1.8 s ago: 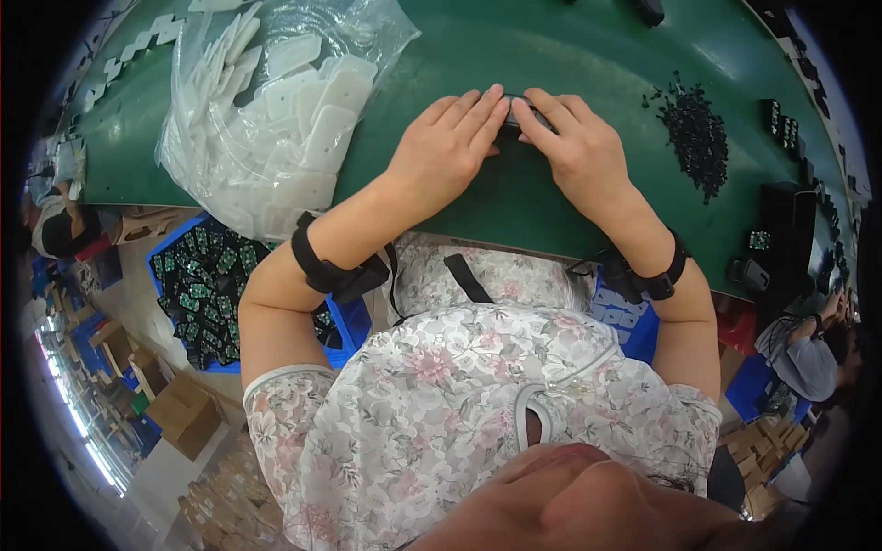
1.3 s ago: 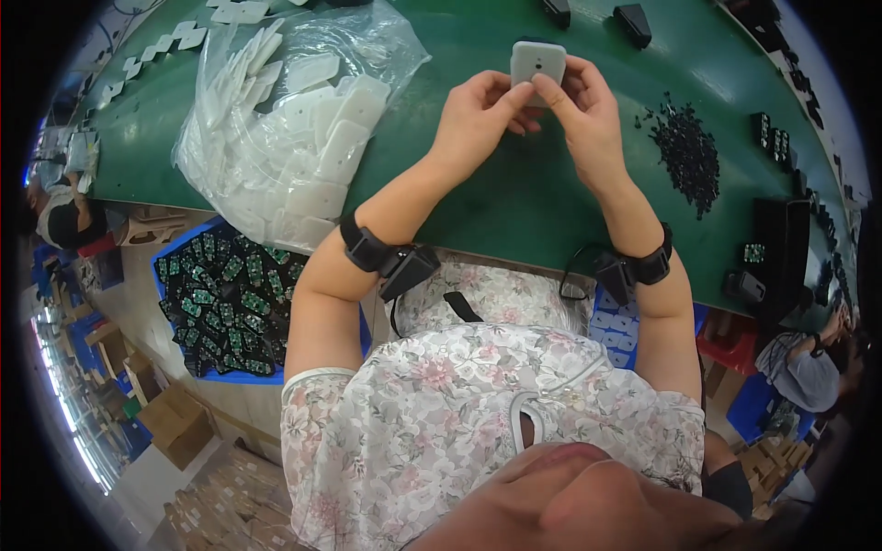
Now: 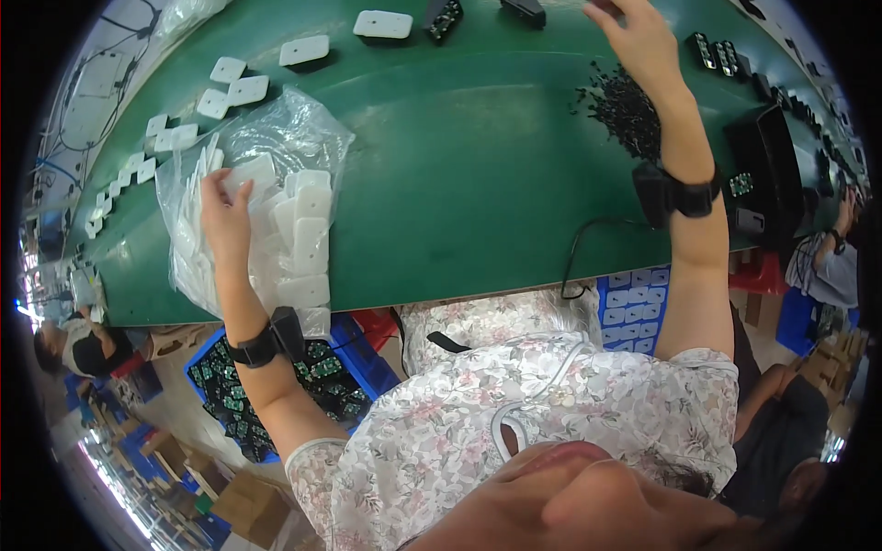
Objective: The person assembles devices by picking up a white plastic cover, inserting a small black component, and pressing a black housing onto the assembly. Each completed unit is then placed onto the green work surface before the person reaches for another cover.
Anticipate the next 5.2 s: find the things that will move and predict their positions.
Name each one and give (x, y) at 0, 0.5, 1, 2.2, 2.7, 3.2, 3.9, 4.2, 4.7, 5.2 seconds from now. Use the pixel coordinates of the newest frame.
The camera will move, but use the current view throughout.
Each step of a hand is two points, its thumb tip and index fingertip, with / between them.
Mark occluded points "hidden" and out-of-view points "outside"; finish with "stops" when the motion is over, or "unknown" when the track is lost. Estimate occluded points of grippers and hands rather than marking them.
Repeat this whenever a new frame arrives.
white plastic cover: (249, 176) (416, 134) (463, 145) (457, 135) (471, 146) (437, 155) (438, 144) (434, 168) hidden hidden
black housing: (442, 18) (442, 18) (442, 18) (442, 18) (442, 18) (423, 25) (500, 97) (437, 143) (446, 156) (450, 135)
small black component: hidden hidden (470, 128) (458, 141) (467, 150) (429, 149) (435, 144) hidden hidden hidden
left hand: (243, 181)/(227, 170) (398, 134)/(398, 109) (454, 143)/(460, 128) (447, 145)/(447, 144) (456, 152)/(457, 155) (412, 127)/(412, 123) (427, 169)/(421, 125) (403, 179)/(400, 132) (397, 196)/(420, 152) (438, 168)/(418, 131)
right hand: (588, 16)/(589, 3) (582, 50)/(586, 44) (483, 124)/(470, 113) (473, 137)/(486, 119) (472, 150)/(485, 136) (432, 15)/(406, 2) (514, 106)/(498, 79) (457, 149)/(434, 127) (460, 164)/(428, 150) (452, 131)/(428, 115)

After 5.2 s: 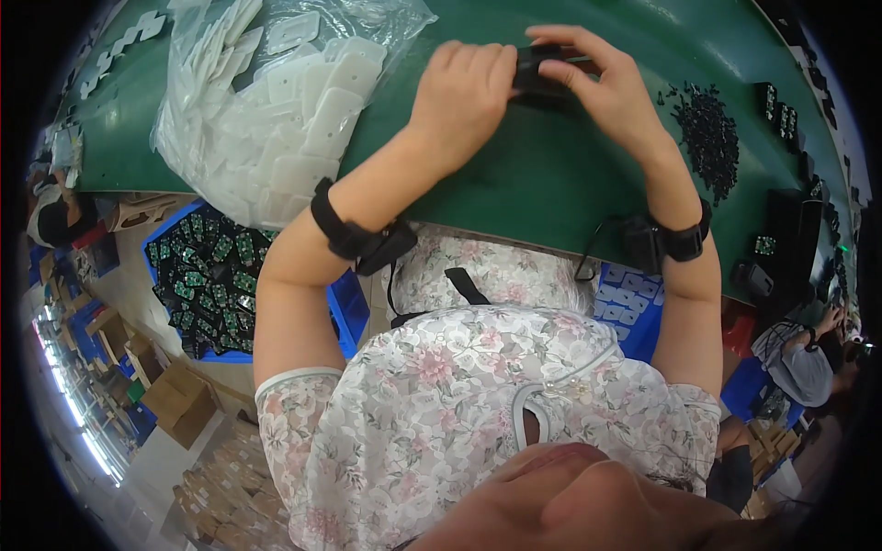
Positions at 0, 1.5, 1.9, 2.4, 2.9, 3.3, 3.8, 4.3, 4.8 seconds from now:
white plastic cover: hidden hidden hidden outside (556, 70) (560, 79) (577, 92) (579, 72) (588, 73)
black housing: (539, 70) hidden outside stops
small black component: hidden hidden hidden hidden (701, 67) (679, 66) (640, 65) (586, 69) (579, 78)
left hand: (517, 95)/(516, 50) (301, 30)/(276, 14) (295, 41)/(265, 30) outside (542, 59)/(562, 43) (550, 66)/(564, 54) (569, 81)/(586, 72) (564, 71)/(569, 56) (570, 82)/(577, 75)
right hand: (554, 66)/(536, 40) outside outside (697, 79)/(703, 79) (699, 70)/(711, 73) (623, 83)/(631, 79) (589, 78)/(597, 61) (595, 84)/(603, 84) (589, 87)/(595, 88)

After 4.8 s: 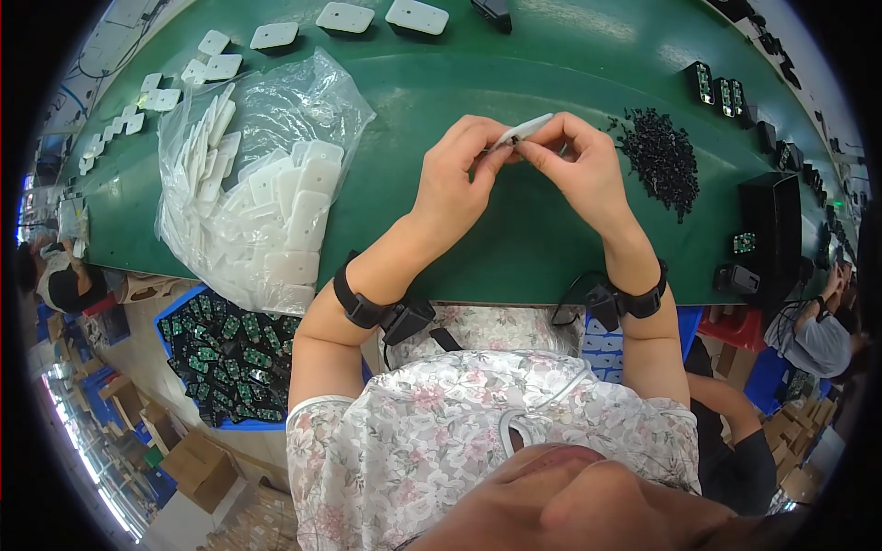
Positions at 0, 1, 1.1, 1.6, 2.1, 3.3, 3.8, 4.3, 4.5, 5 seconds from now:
white plastic cover: (521, 132) (516, 132) (514, 138) (514, 139) (513, 138) (505, 118) (503, 116) (499, 116) (502, 118) (520, 138)
small black component: (514, 139) (513, 139) (512, 139) (507, 139) (513, 138) (503, 124) (500, 125) (498, 126) (499, 127) (484, 116)
left hand: (506, 145)/(511, 138) (502, 141)/(499, 146) (504, 144)/(501, 149) (500, 144)/(502, 143) (499, 135)/(505, 135) (493, 131)/(492, 138) (493, 134)/(490, 137) (488, 129)/(488, 133) (489, 128)/(490, 132) (503, 144)/(506, 146)
right hand: (525, 146)/(531, 144) (523, 136)/(541, 122) (518, 146)/(535, 129) (517, 146)/(530, 132) (523, 140)/(526, 130) (521, 131)/(521, 123) (510, 133)/(515, 123) (505, 135)/(513, 129) (515, 131)/(531, 116) (521, 149)/(529, 127)

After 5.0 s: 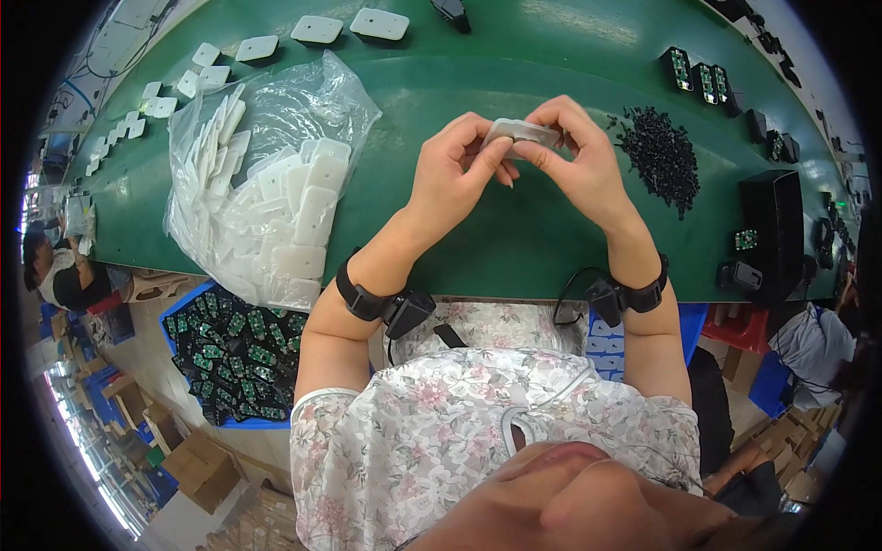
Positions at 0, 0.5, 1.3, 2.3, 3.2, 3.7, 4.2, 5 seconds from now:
white plastic cover: (521, 135) (476, 112) (465, 128) (464, 149) (474, 101) (503, 44) (551, 27) (509, 35)
black housing: (451, 12) (451, 12) hidden (472, 129) (457, 90) (503, 56) (537, 35) (511, 42)
small black component: (486, 114) (472, 104) (474, 133) hidden hidden hidden hidden hidden
left hand: (505, 140)/(508, 142) (438, 95)/(447, 89) (493, 155)/(449, 112) (439, 137)/(462, 94) (474, 110)/(467, 98) (414, 121)/(404, 107) (270, 192)/(262, 171) (392, 167)/(405, 153)
right hand: (522, 145)/(530, 124) (491, 109)/(499, 95) (463, 5)/outside (499, 130)/(492, 99) (510, 97)/(506, 76) (534, 37)/(533, 21) (565, 24)/(565, 17) (603, 102)/(615, 100)

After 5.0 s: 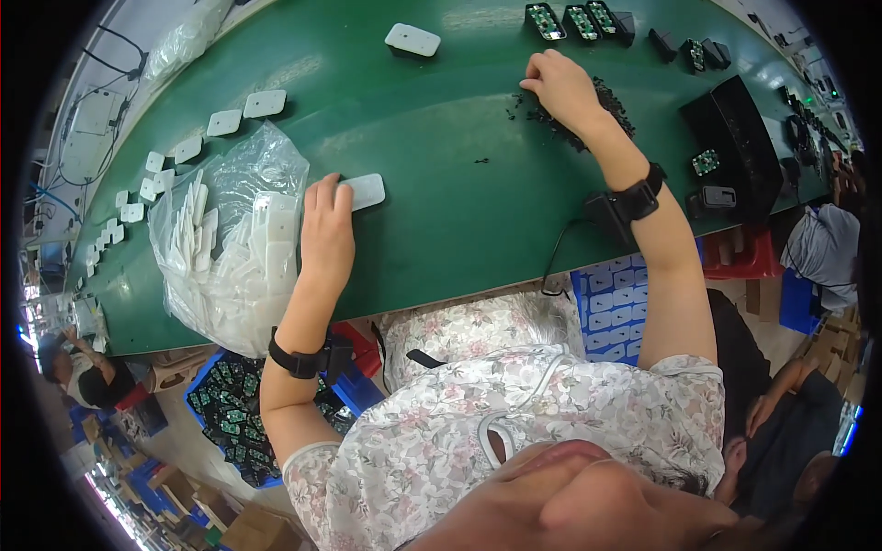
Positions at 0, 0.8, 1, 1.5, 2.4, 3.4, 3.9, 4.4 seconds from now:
white plastic cover: (358, 193) (433, 162) (468, 159) (447, 153) (455, 156) (421, 176) (420, 150) (433, 168)
black housing: (543, 22) (543, 22) (543, 22) (543, 22) (543, 22) (520, 31) (504, 191) (416, 154)
small black component: hidden (498, 113) (492, 129) (460, 164) (453, 163) (430, 148) (421, 142) hidden
left hand: (338, 208)/(345, 193) (414, 186)/(422, 145) (458, 178)/(471, 140) (450, 172)/(453, 155) (446, 172)/(448, 172) (418, 160)/(397, 146) (422, 178)/(399, 138) (409, 173)/(413, 129)
right hand: (524, 79)/(536, 73) (503, 105)/(500, 102) (501, 121)/(499, 119) (470, 165)/(472, 158) (468, 164)/(478, 149) (516, 42)/(532, 22) (544, 207)/(531, 174) (466, 155)/(452, 123)

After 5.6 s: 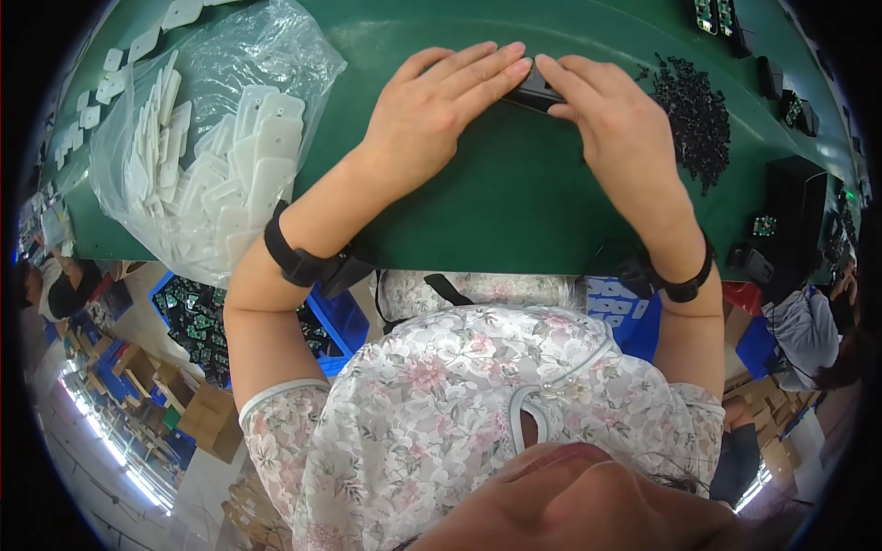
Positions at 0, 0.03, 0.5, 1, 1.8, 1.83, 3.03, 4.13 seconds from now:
white plastic cover: hidden hidden hidden (544, 36) outside stops
black housing: (536, 87) (535, 88) (536, 86) (564, 5) outside stops
left hand: (464, 93)/(522, 62) (461, 90)/(521, 61) (472, 112)/(523, 75) (534, 55)/(531, 54) (249, 108)/(238, 94) (253, 105)/(242, 91) (541, 77)/(553, 68) (533, 88)/(538, 73)
right hand: (567, 106)/(546, 63) (567, 105)/(547, 62) (564, 116)/(542, 69) (549, 51)/outside outside outside (610, 79)/(597, 64) (569, 100)/(577, 101)

